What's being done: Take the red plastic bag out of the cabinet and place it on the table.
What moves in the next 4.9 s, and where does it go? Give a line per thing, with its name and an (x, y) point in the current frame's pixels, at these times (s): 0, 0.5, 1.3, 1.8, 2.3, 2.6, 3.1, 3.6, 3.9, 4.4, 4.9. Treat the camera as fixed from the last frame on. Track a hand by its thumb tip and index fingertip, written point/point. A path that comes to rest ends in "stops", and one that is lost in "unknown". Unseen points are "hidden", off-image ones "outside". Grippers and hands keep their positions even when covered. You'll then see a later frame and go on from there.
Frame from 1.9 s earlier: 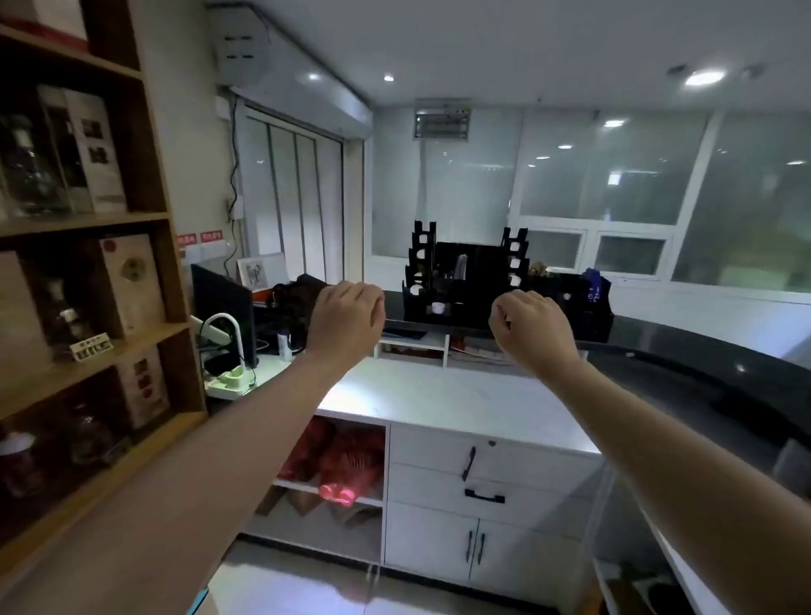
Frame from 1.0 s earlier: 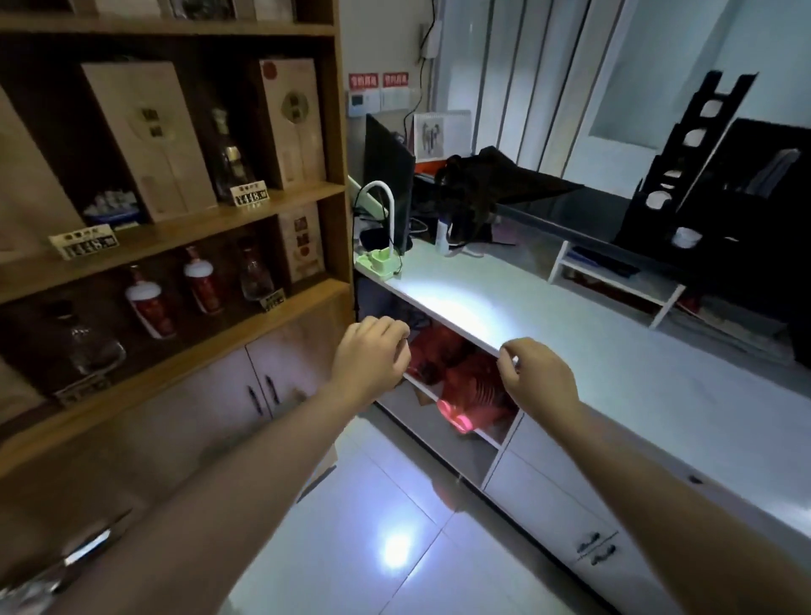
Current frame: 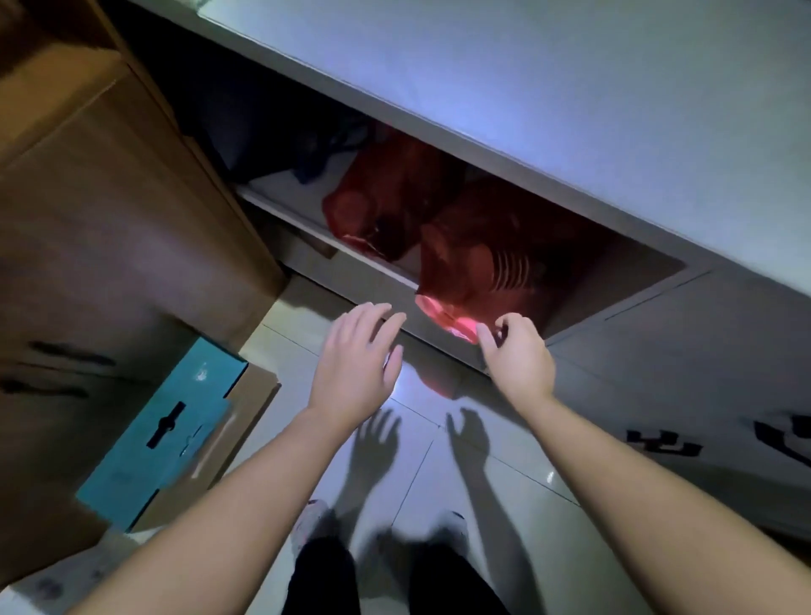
large red plastic bag of cups: (492, 264) (478, 263) (468, 332) (489, 346) outside outside hidden hidden hidden hidden hidden
left hand: (392, 347)/(395, 319) (411, 335)/(416, 318) (486, 306)/(482, 297) (479, 375)/(493, 373) (701, 579)/(697, 561) outside unknown
right hand: (480, 324)/(496, 330) (478, 318)/(475, 333) (450, 417)/(446, 424) (469, 426)/(505, 387) (641, 563)/(622, 518) outside unknown

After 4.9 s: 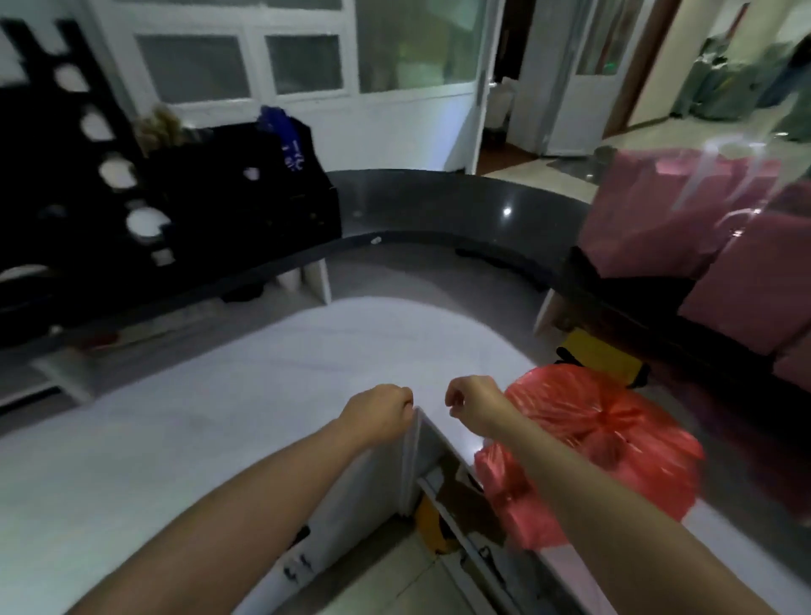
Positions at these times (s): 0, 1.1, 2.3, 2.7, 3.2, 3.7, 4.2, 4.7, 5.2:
small red plastic bag of dark lids: outside outside outside outside outside outside outside outside (307, 492)
right hand: (459, 409)/(451, 407) outside outside outside outside outside outside outside (335, 387)/(331, 385)

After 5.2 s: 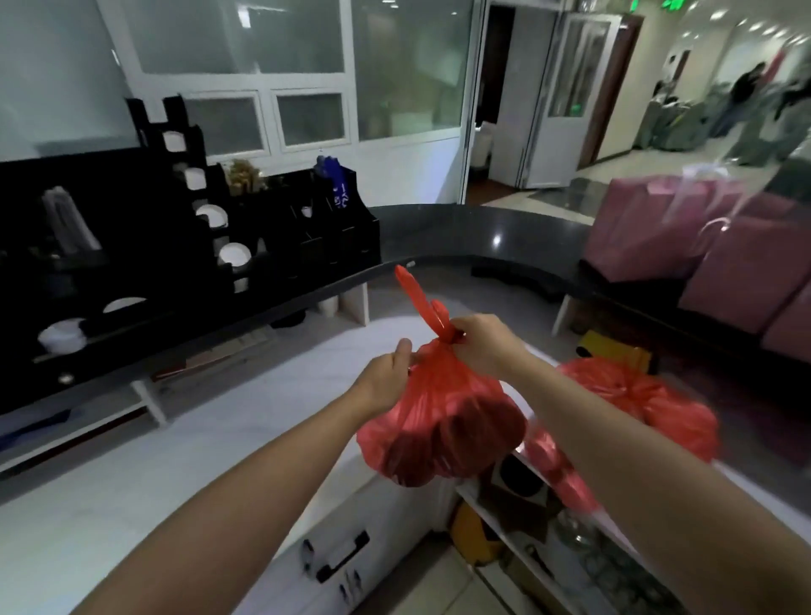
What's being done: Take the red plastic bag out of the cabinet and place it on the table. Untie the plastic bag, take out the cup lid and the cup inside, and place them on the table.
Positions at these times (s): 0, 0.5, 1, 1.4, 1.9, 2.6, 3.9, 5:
small red plastic bag of dark lids: (441, 418) (483, 328) (494, 319) (500, 316) (494, 326) (492, 338) (485, 326) (490, 317)
left hand: (406, 339)/(425, 357) (483, 297)/(491, 302) (500, 293)/(505, 299) (500, 287)/(501, 286) (475, 299)/(479, 300) (484, 328)/(485, 331) (495, 322)/(492, 318) (491, 309)/(488, 312)
right hand: (453, 345)/(446, 345) (502, 290)/(504, 295) (536, 304)/(536, 305) (543, 279)/(538, 282) (495, 313)/(493, 309) (490, 332)/(486, 329) (497, 315)/(497, 317) (512, 308)/(519, 306)

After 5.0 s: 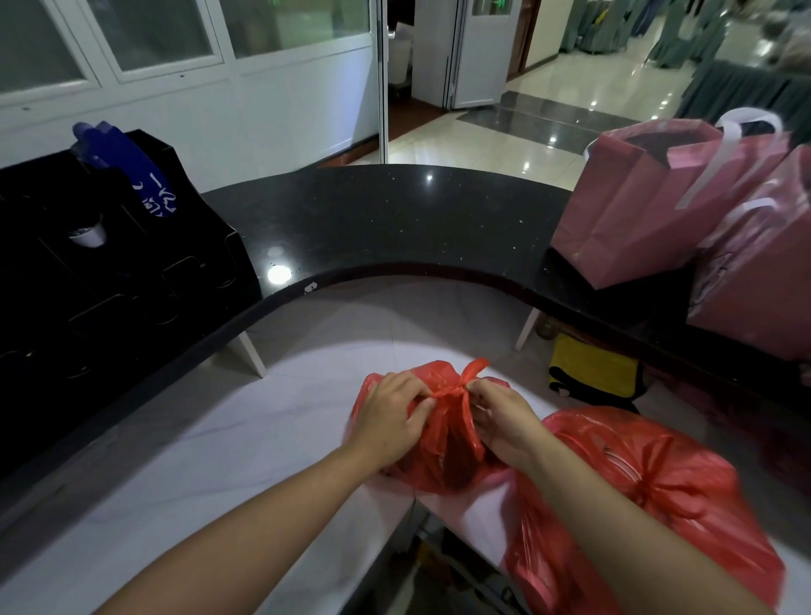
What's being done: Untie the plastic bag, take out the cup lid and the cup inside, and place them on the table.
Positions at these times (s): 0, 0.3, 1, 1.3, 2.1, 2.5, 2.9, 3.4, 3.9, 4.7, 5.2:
small red plastic bag of dark lids: (433, 431) (435, 432) (435, 439) (434, 441) (434, 442) (435, 446) (436, 450) (436, 456) (435, 458) (437, 450) (433, 458)
left hand: (433, 399)/(428, 401) (452, 399)/(450, 394) (451, 408)/(447, 408) (449, 406)/(446, 407) (447, 406)/(444, 407) (452, 423)/(447, 424) (449, 420)/(441, 421) (448, 424)/(449, 407) (410, 430)/(419, 402) (362, 407)/(377, 426) (433, 431)/(430, 417)
right hand: (466, 389)/(477, 395) (463, 388)/(463, 394) (462, 397)/(460, 402) (460, 403)/(457, 406) (456, 408)/(455, 412) (475, 407)/(471, 413) (465, 411)/(467, 421) (465, 414)/(467, 423) (466, 421)/(468, 431) (468, 418)/(472, 428) (456, 422)/(458, 425)

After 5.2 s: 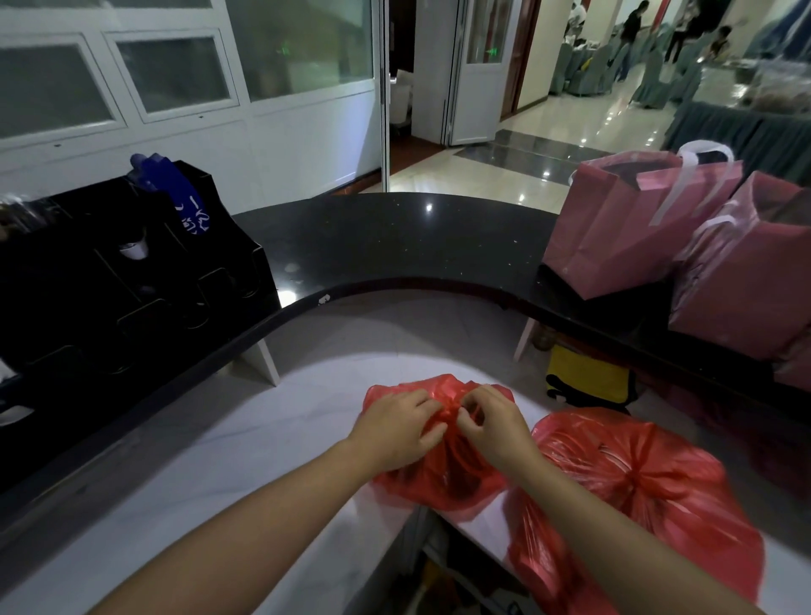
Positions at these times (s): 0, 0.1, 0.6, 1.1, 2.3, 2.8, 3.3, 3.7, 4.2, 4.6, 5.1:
large red plastic bag of cups: (634, 505) (634, 505) (634, 505) (634, 505) (634, 505) (634, 505) (634, 505) (634, 505) (656, 532) (647, 530) (651, 519)
small red plastic bag of dark lids: (438, 446) (439, 446) (435, 441) (437, 446) (431, 432) (417, 446) (416, 438) stops
left hand: (439, 420)/(435, 409) (435, 412)/(428, 414) (417, 401)/(425, 411) (434, 423)/(443, 403) (363, 367)/(366, 372) (370, 350)/(343, 303) (537, 372)/(516, 385) (616, 448)/(594, 457) (643, 478)/(629, 470) (635, 478)/(620, 485) (654, 474)/(640, 467)
right hand: (459, 413)/(461, 415) (460, 414)/(463, 416) (480, 401)/(476, 415) (459, 413)/(451, 410) (506, 390)/(503, 392) (537, 405)/(517, 385) (659, 443)/(654, 433) (722, 475)/(739, 493) (663, 467)/(663, 470) (638, 481)/(627, 478) (651, 456)/(651, 458)

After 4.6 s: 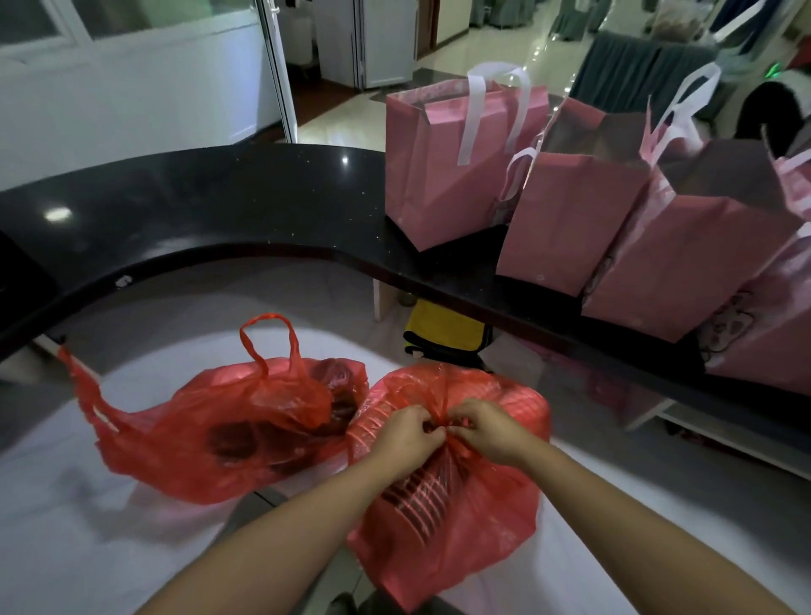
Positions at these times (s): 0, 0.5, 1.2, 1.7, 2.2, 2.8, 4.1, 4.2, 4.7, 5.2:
large red plastic bag of cups: (449, 476) (439, 468) (435, 461) (434, 464) (432, 462) (433, 470) (595, 527) (593, 521) (608, 525) (608, 525)
left hand: (444, 426)/(435, 434) (454, 421)/(446, 416) (464, 403)/(458, 403) (457, 400)/(456, 392) (409, 378)/(410, 379) (434, 441)/(414, 433) (518, 391)/(525, 397) (501, 381)/(506, 388) (560, 420)/(551, 426) (371, 370)/(359, 394)
right hand: (449, 428)/(442, 426) (451, 404)/(449, 407) (476, 400)/(474, 409) (462, 412)/(460, 406) (506, 433)/(524, 445) (469, 440)/(474, 416) (712, 550)/(702, 549) (782, 587)/(766, 583) (713, 449)/(701, 446) (439, 363)/(470, 394)

